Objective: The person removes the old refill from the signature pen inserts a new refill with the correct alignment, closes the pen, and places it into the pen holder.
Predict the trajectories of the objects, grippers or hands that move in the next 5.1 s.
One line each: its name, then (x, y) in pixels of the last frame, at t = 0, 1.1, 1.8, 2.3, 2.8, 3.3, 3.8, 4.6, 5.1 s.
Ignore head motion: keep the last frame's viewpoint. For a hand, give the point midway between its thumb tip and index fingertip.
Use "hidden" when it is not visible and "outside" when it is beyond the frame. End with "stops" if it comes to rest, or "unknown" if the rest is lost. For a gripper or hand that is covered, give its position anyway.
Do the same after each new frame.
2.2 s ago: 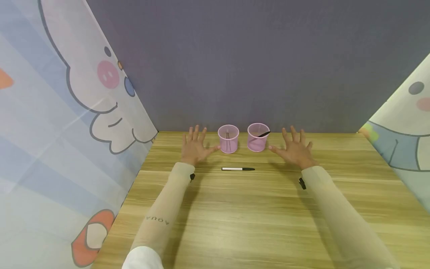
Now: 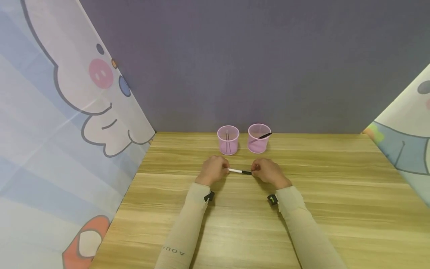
white pen barrel: (232, 170) (234, 163) stops
black pen grip with refill: (248, 173) (250, 164) (250, 162) stops
left hand: (229, 173) (230, 166) stops
right hand: (254, 174) (256, 167) (257, 164) (257, 164) (256, 164) (256, 163) (253, 162) (256, 163) (257, 162)

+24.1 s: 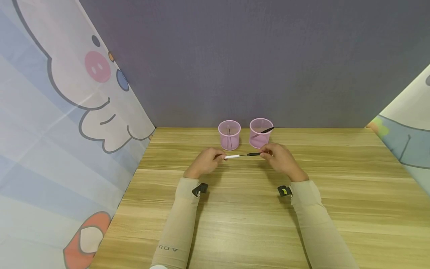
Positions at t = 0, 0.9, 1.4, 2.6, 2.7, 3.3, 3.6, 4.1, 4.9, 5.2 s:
white pen barrel: (229, 157) (228, 156) (227, 156) (226, 157) (226, 158) (228, 164) (228, 164) stops
left hand: (224, 160) (223, 159) (221, 159) (222, 160) (222, 160) (224, 166) (225, 167) stops

